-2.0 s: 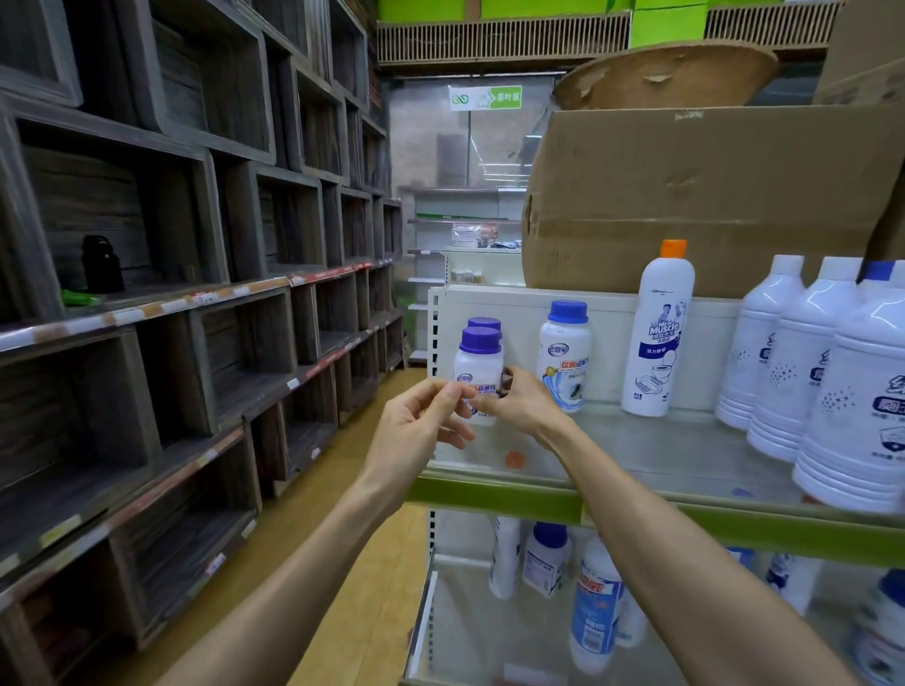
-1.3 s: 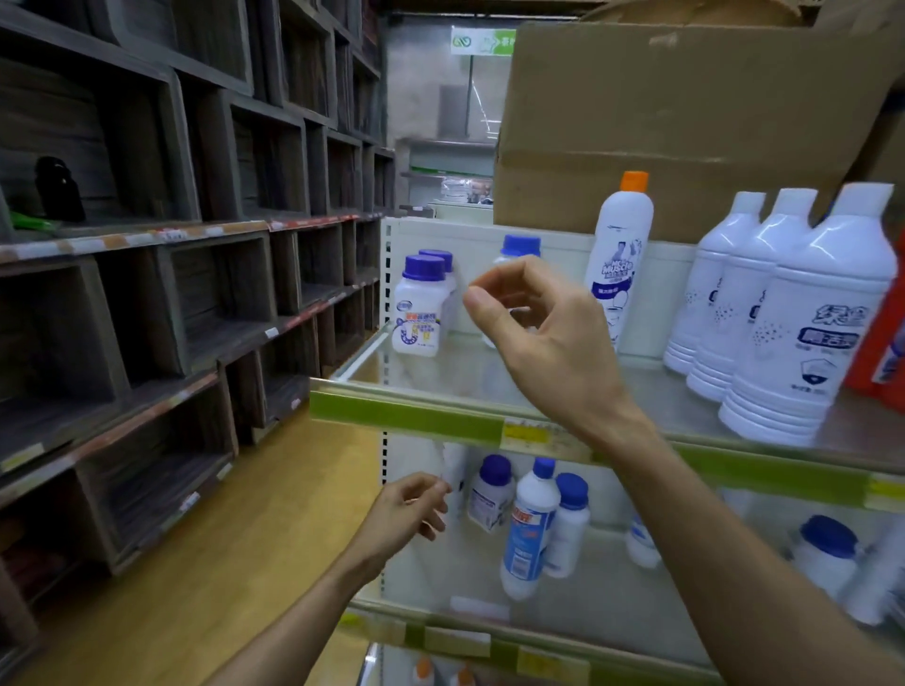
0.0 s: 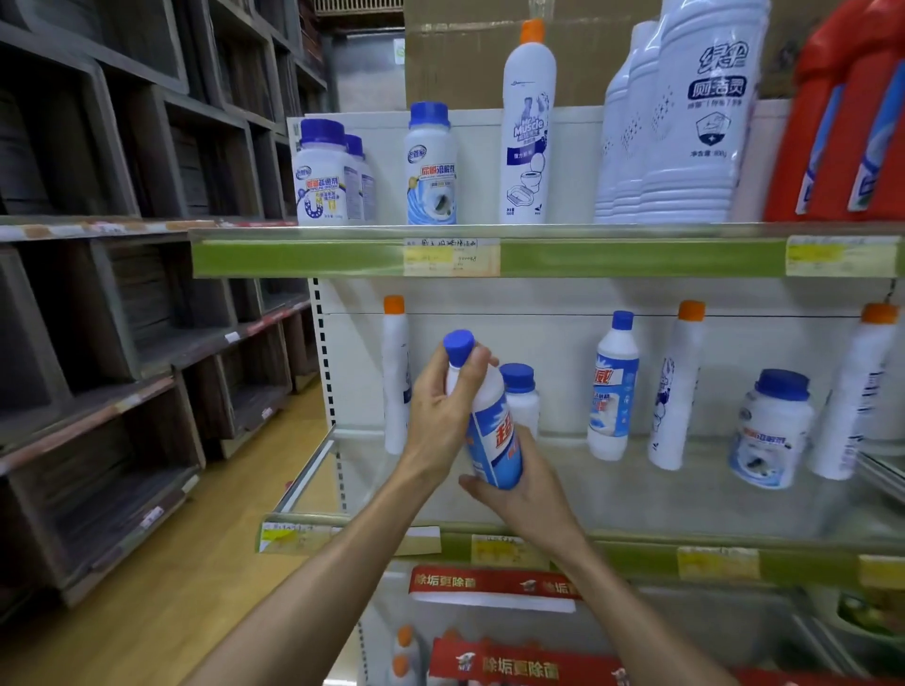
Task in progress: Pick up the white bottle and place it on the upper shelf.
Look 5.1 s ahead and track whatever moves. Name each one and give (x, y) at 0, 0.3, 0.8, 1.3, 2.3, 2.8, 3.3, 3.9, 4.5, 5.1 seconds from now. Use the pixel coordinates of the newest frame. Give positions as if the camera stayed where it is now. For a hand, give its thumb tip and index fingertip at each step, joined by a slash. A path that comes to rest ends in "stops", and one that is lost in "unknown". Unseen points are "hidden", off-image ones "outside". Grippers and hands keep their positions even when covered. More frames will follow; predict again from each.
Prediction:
tall white bottle with blue cap and blue label: (485, 414) (493, 326) (464, 10) outside (585, 24) (830, 22) outside (804, 95) (744, 136) (741, 135)
left hand: (481, 349)/(489, 360) (497, 218)/(510, 236) outside outside outside outside outside outside outside (871, 59)/(883, 82)
right hand: (455, 476)/(482, 423) (454, 404)/(489, 349) (455, 98)/(491, 43) (501, 6)/(476, 53) (571, 68)/(570, 48) (852, 60)/(800, 51) outside/(883, 36) (795, 126)/(797, 102) (742, 164)/(748, 144) (744, 160)/(758, 151)

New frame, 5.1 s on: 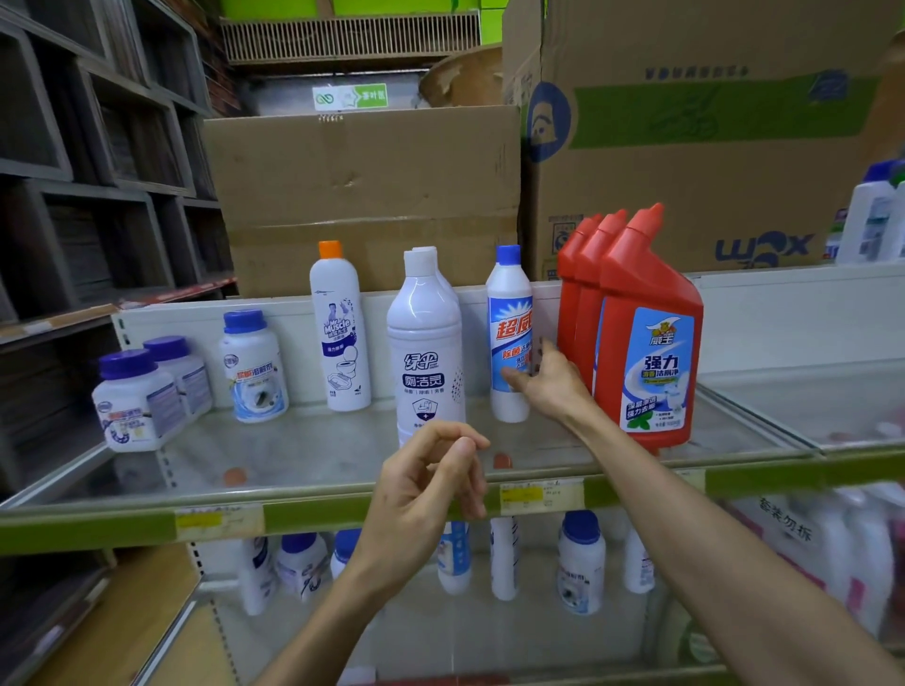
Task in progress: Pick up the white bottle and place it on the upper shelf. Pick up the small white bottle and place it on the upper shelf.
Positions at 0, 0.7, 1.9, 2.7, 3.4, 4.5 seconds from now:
squat white bottle with wide blue cap: (581, 564) (581, 564) (582, 608) (636, 451) (565, 378) (435, 404)
left hand: (464, 442)/(483, 447) (511, 570)/(518, 582) (525, 582)/(535, 578) (588, 455)/(659, 467) (538, 399)/(528, 387) (389, 428)/(458, 417)
right hand: (503, 371)/(524, 350) (537, 428)/(540, 434) (561, 613)/(572, 572) (661, 395)/(644, 368) (566, 285)/(555, 286) (432, 279)/(413, 302)

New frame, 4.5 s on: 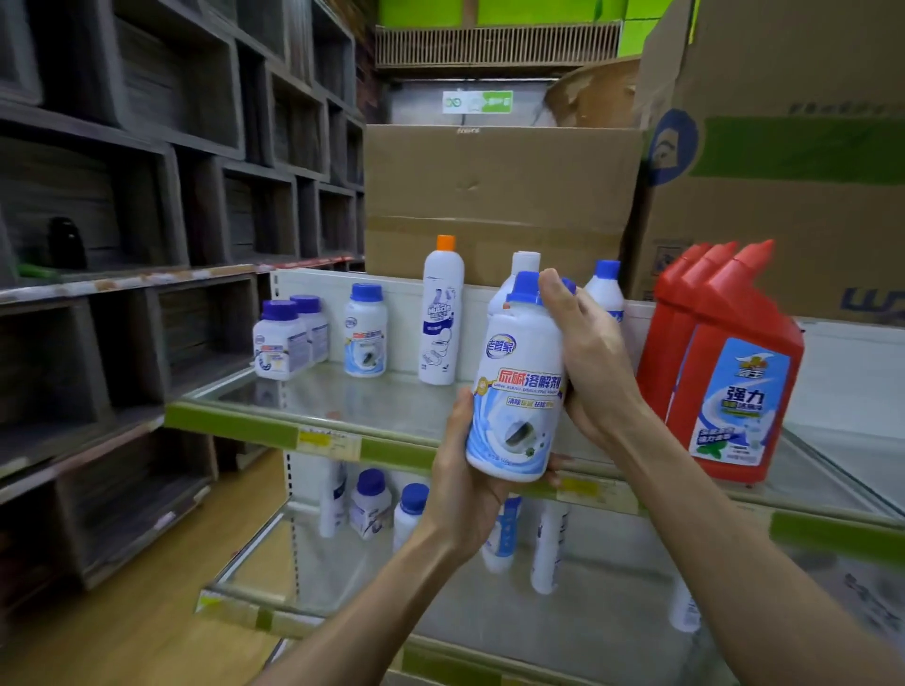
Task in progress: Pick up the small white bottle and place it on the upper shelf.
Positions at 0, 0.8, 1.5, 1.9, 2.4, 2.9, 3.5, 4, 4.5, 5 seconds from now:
squat white bottle with wide blue cap: (519, 382) (369, 339) (351, 344) (358, 345) (358, 343) (356, 315) stops
squat white bottle with wide blue cap: (412, 516) (412, 516) (412, 516) (412, 516) (412, 516) (412, 516) (412, 516) (409, 538) (392, 546) (364, 427)
left hand: (481, 390)/(536, 398) (316, 347)/(333, 346) (312, 367)/(325, 347) (320, 367)/(332, 350) (297, 367)/(314, 368) (329, 484)/(339, 506) (417, 500)/(411, 480) (400, 502)/(403, 501) (367, 527)/(390, 503) (321, 372)/(357, 369)
right hand: (539, 276)/(517, 295) (350, 273)/(355, 285) (321, 298)/(340, 299) (331, 301)/(343, 299) (336, 284)/(363, 278) (296, 327)/(293, 336) (412, 530)/(408, 545) (404, 582)/(438, 545) (359, 610)/(396, 558) (314, 496)/(376, 439)

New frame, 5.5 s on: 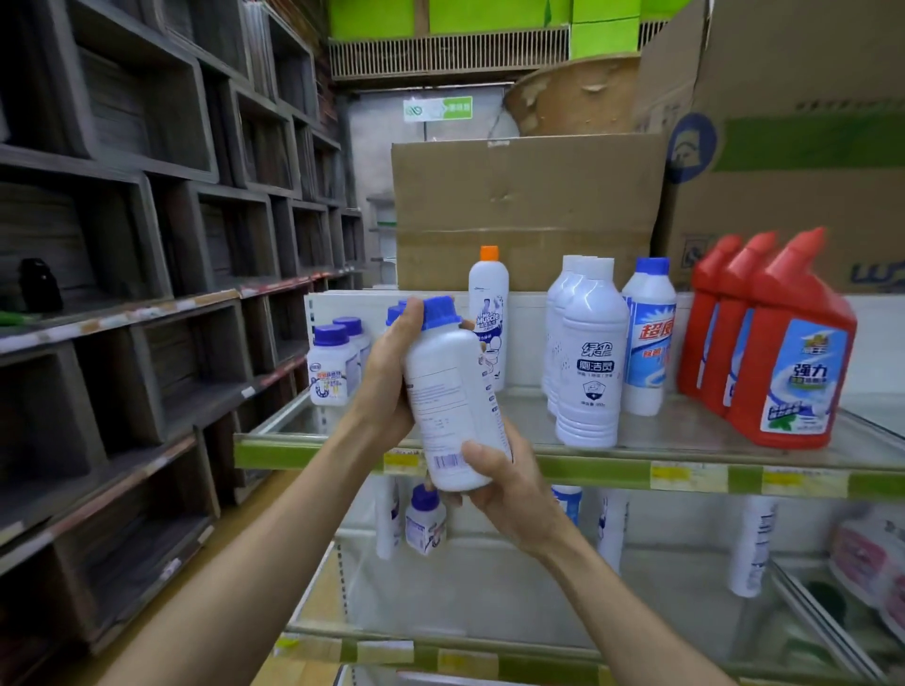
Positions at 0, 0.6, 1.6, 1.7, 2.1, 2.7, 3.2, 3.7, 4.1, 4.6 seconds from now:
squat white bottle with wide blue cap: (452, 396) (444, 369) (407, 387) (403, 391) (400, 363) (394, 378) stops
tall white bottle with orange cap: (387, 515) (387, 515) (387, 515) (387, 515) (387, 515) (387, 515) (387, 515) (387, 515) (387, 515) (387, 485)
left hand: (422, 298)/(467, 323) (396, 273)/(417, 309) (418, 280)/(422, 285) (416, 285)/(423, 292) (359, 330)/(381, 331) (347, 348)/(372, 353) (349, 375)/(355, 363) (374, 501)/(385, 497) (385, 549)/(380, 543) (405, 525)/(383, 505)
right hand: (448, 442)/(443, 419) (421, 426)/(473, 371) (386, 430)/(398, 388) (380, 433)/(397, 389) (380, 403)/(402, 371) (369, 409)/(399, 384) (370, 405)/(400, 378) (402, 375)/(424, 354) (393, 488)/(395, 492) (413, 549)/(413, 560)

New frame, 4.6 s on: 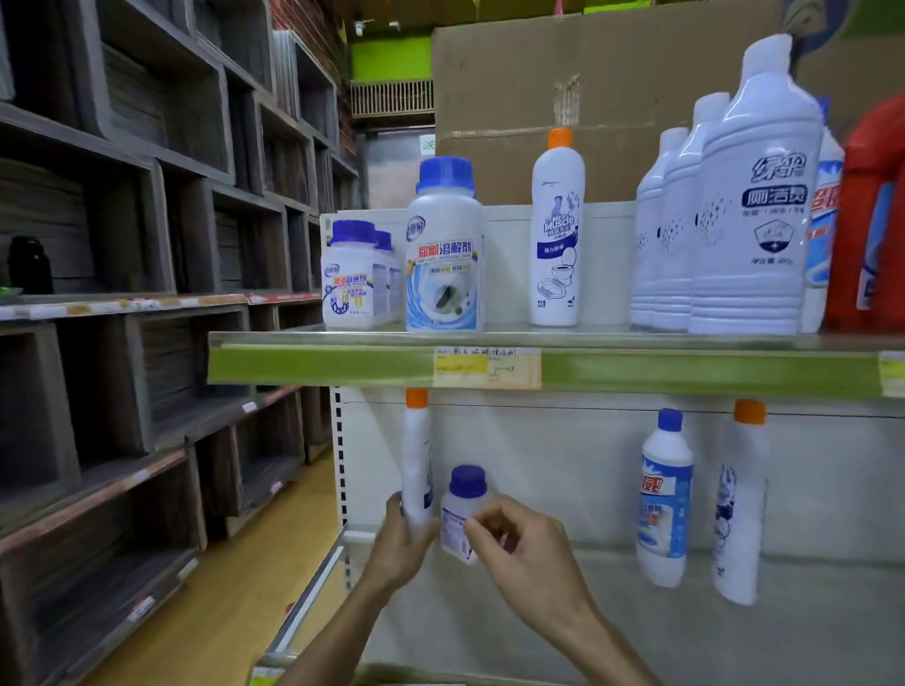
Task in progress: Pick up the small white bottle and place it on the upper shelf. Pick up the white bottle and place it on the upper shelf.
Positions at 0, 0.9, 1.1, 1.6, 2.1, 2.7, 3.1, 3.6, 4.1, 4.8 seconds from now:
tall white bottle with orange cap: (417, 464) (448, 553) (457, 539) (501, 329) (517, 175) (606, 139) (577, 170) (565, 204) (562, 218) (562, 213)
left hand: (444, 514)/(412, 491) (441, 614)/(452, 565) (457, 614)/(464, 556) (463, 379)/(496, 387) (471, 196)/(517, 230) (590, 176)/(592, 179) (541, 217)/(542, 203) (578, 229)/(569, 223) (574, 229)/(578, 226) (544, 386)/(564, 415)
right hand: (469, 526)/(471, 541) (422, 554)/(441, 495) (431, 543)/(450, 478) (520, 106)/(501, 178) outside/(509, 37) outside (566, 43)/(574, 83) (545, 106)/(561, 124) (537, 125)/(568, 142) (550, 202)/(553, 206)

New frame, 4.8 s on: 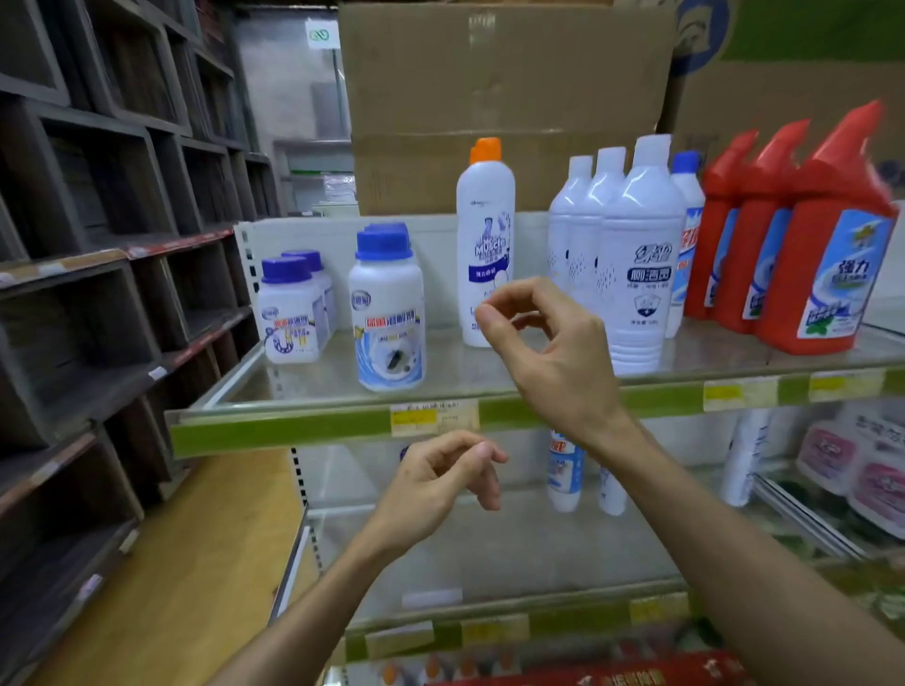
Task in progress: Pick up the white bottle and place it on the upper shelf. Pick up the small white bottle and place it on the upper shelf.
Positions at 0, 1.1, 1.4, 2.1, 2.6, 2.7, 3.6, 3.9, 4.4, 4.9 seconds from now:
small white bottle with purple cap: (407, 455) (421, 486) (447, 500) (434, 517) (408, 321) (397, 305) (256, 322) (265, 318) (269, 326) (276, 325)
left hand: (484, 443)/(498, 458) (424, 474)/(418, 453) (427, 479)/(419, 465) (391, 504)/(385, 465) (351, 256)/(371, 242) (339, 233)/(361, 224) (255, 297)/(229, 258) (266, 307)/(240, 267) (276, 322)/(244, 272) (283, 342)/(279, 332)
right hand: (485, 312)/(487, 313) (475, 539)/(474, 534) (445, 554)/(467, 495) (422, 577)/(471, 502) (414, 380)/(458, 307) (430, 334)/(446, 295) (246, 353)/(279, 290) (262, 347)/(286, 298) (316, 313)/(308, 284) (364, 299)/(367, 297)

